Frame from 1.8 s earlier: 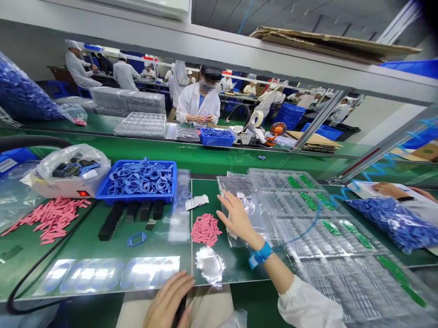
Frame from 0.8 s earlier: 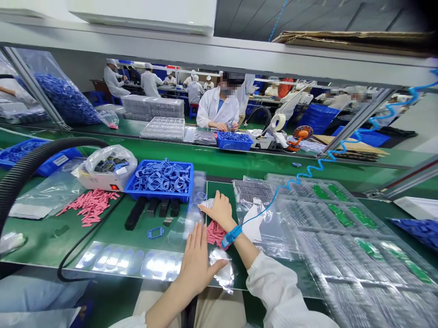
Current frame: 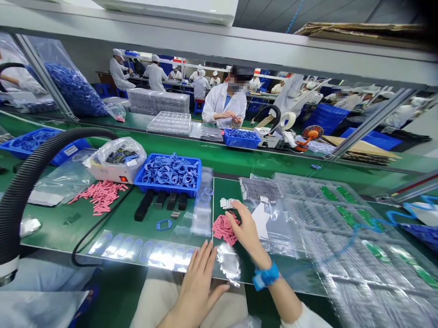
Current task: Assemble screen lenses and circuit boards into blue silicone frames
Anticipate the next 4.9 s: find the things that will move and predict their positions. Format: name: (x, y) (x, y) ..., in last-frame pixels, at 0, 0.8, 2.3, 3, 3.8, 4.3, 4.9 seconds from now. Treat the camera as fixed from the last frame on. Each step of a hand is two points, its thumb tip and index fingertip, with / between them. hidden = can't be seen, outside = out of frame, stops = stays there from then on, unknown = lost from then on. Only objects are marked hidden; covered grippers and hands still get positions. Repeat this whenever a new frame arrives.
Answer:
pile of clear film scraps: (229, 261) (225, 262) (234, 250) hidden hidden hidden hidden
left hand: (224, 282)/(220, 247) (212, 290)/(220, 267) (193, 289)/(202, 276) (207, 236)/(213, 224) (206, 240)/(212, 227) (207, 237)/(213, 223) (178, 282)/(194, 271)
right hand: (227, 214)/(230, 206) (227, 260)/(230, 255) (241, 255)/(231, 241) (204, 176)/(203, 169) (204, 176)/(203, 171) (199, 174)/(201, 165) (228, 234)/(225, 224)

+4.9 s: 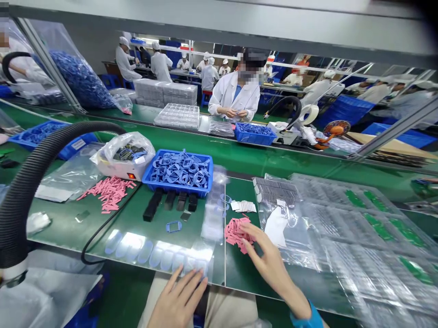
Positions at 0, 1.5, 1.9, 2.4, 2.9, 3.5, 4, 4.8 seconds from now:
small dark screen lens: (185, 216) (183, 220) (192, 225) (204, 313) outside outside outside (211, 300)
small clear protective film: hidden hidden hidden hidden hidden hidden outside (245, 287)
left hand: (190, 293)/(206, 281) (187, 310)/(184, 281) unknown
right hand: (244, 242)/(240, 231) (182, 222)/(188, 217) (186, 227)/(193, 221) (201, 298)/(195, 296) outside (266, 321)/outside outside (252, 288)/(252, 288)

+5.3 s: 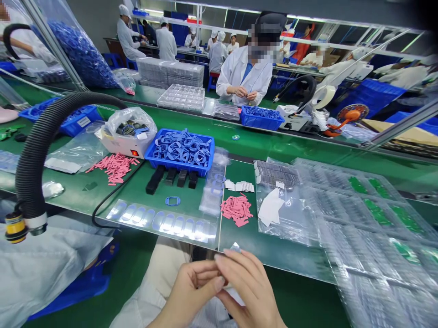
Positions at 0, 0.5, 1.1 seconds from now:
small dark screen lens: (210, 274) (222, 305) (226, 294)
left hand: (222, 275)/(226, 263) (212, 301)/(241, 301) (235, 319)/(244, 283)
right hand: (224, 284)/(220, 265) outside/(229, 288) (239, 274)/(236, 286)

